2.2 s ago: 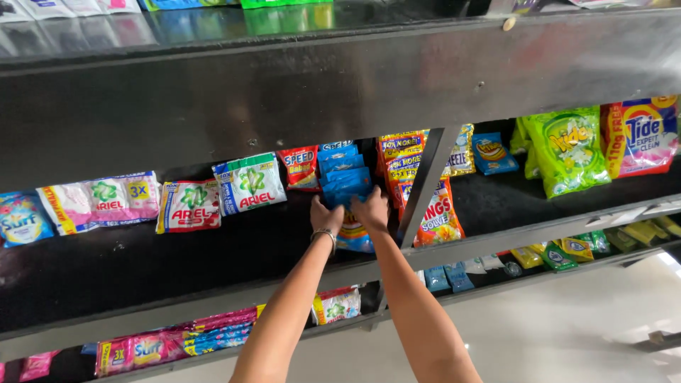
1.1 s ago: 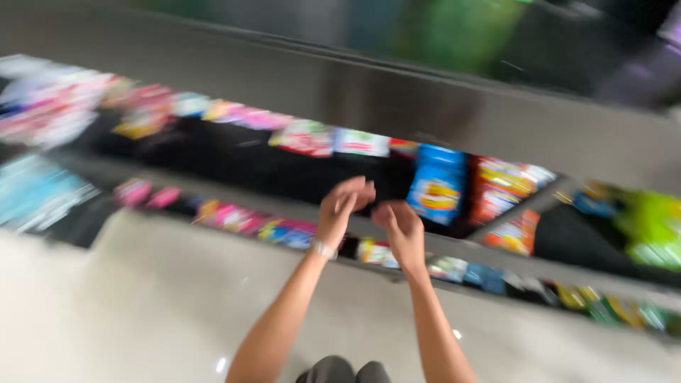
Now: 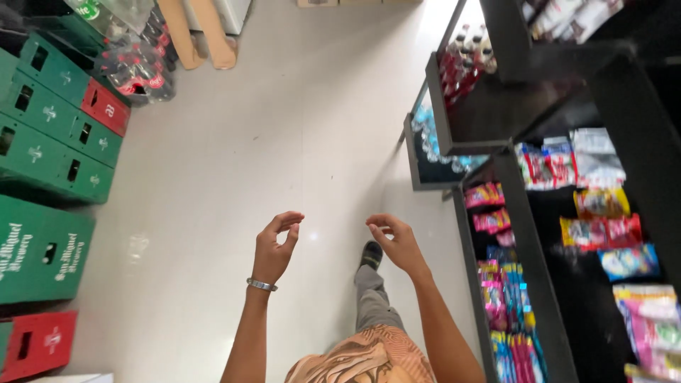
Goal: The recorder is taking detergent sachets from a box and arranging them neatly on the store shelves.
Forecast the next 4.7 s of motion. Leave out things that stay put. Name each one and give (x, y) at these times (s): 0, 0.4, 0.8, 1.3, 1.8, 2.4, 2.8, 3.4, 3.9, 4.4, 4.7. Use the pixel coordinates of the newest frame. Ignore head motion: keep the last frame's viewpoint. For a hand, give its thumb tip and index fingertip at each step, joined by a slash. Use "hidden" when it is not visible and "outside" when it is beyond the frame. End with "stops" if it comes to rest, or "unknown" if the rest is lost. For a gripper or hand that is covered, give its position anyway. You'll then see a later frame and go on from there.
left hand: (296, 224)/(299, 215) (312, 87)/(313, 82) outside outside outside outside outside outside (241, 159)/(226, 165) (290, 374)/(286, 376) outside
right hand: (371, 226)/(369, 221) (377, 89)/(373, 89) outside outside outside outside outside outside (148, 147)/(151, 149) outside outside

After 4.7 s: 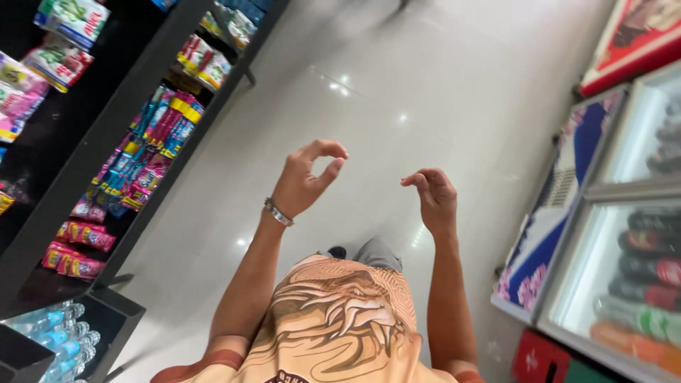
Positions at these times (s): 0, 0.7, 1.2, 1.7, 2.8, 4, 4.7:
left hand: (342, 160)/(341, 152) outside outside outside outside outside outside
right hand: (419, 176)/(415, 176) outside outside outside outside outside outside

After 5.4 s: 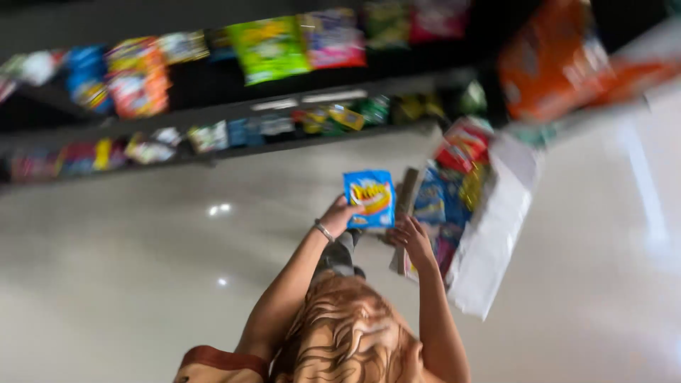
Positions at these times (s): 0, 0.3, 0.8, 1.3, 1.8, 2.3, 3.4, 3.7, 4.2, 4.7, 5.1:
stack of blue Pride sachets: (89, 85) (89, 85) (89, 85) (89, 85) (89, 85) (89, 85) (89, 85) (89, 85) (89, 85) (89, 85) (85, 62)
blue Pride sachet: (369, 199) (286, 253) (119, 359) outside outside outside outside outside (68, 89) (81, 95) (85, 91)
left hand: (363, 209)/(369, 194) (289, 260)/(287, 238) (147, 355)/(120, 344) (30, 343)/outside outside outside outside outside (78, 90)/(75, 85) (57, 66)/(58, 57) (82, 41)/(84, 31)
right hand: (404, 222)/(400, 217) (309, 243)/(305, 228) (143, 337)/(136, 320) (44, 315)/(35, 305) outside outside outside (5, 162)/(8, 150) (61, 87)/(72, 71) (90, 108)/(93, 97) (92, 106)/(92, 90)

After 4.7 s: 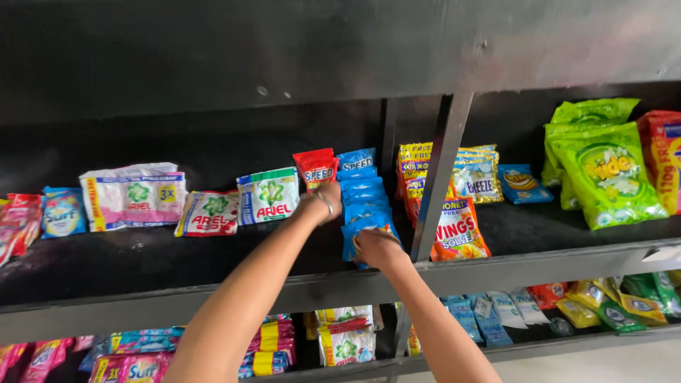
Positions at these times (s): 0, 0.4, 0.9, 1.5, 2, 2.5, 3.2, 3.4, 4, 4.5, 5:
stack of blue Pride sachets: (364, 200) (378, 196) (376, 202) (389, 211) (317, 205) hidden hidden hidden hidden outside outside
left hand: (333, 204)/(334, 196) (362, 182)/(364, 174) (373, 185)/(363, 170) (379, 237)/(375, 184) (303, 240)/(272, 215) unknown
right hand: (357, 260)/(367, 244) (362, 257)/(369, 234) (362, 261)/(370, 237) (369, 249)/(368, 248) (366, 255)/(393, 210) outside unknown

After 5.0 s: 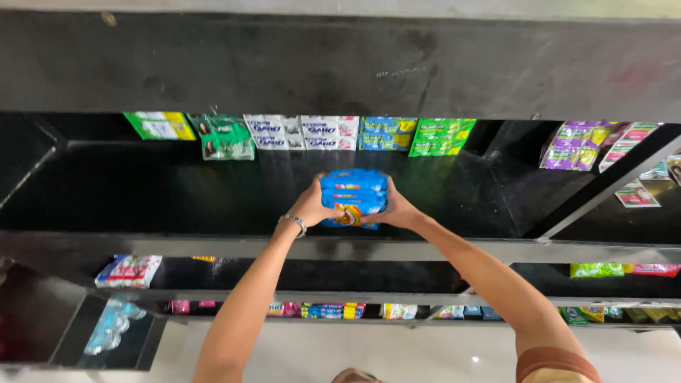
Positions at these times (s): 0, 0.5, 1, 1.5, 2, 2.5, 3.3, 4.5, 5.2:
stack of blue Pride sachets: (353, 197) (350, 208) (370, 200) (416, 312) outside outside (594, 335) (529, 238) (544, 262)
left hand: (342, 211)/(324, 172) (337, 232)/(330, 191) (344, 204)/(332, 176) (403, 317)/(408, 303) outside outside (609, 341)/(572, 315) (529, 234)/(513, 222) (528, 238)/(524, 236)
right hand: (363, 218)/(373, 174) (367, 235)/(369, 185) (389, 214)/(379, 194) (407, 344)/(439, 324) outside outside (614, 334)/(606, 320) (539, 233)/(536, 228) (563, 252)/(574, 236)

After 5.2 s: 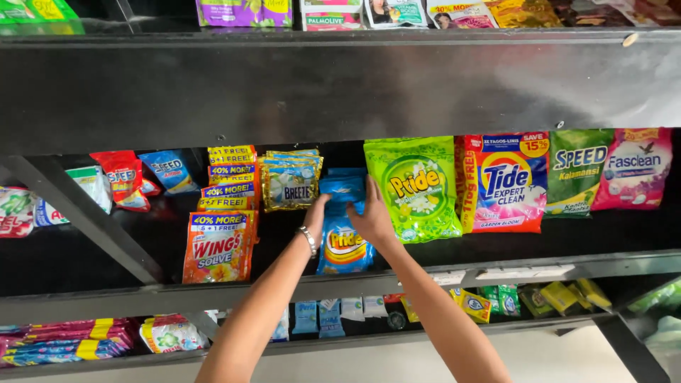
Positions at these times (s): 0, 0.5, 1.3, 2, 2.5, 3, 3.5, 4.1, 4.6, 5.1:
stack of blue Pride sachets: (345, 229) (355, 232) (363, 240) (363, 240) (363, 240) (363, 240) (363, 240) hidden hidden hidden
left hand: (327, 195)/(333, 198) (320, 195)/(327, 199) (415, 305)/(423, 302) unknown
right hand: (349, 203)/(370, 177) (334, 189)/(344, 178) (547, 341)/(529, 346) unknown

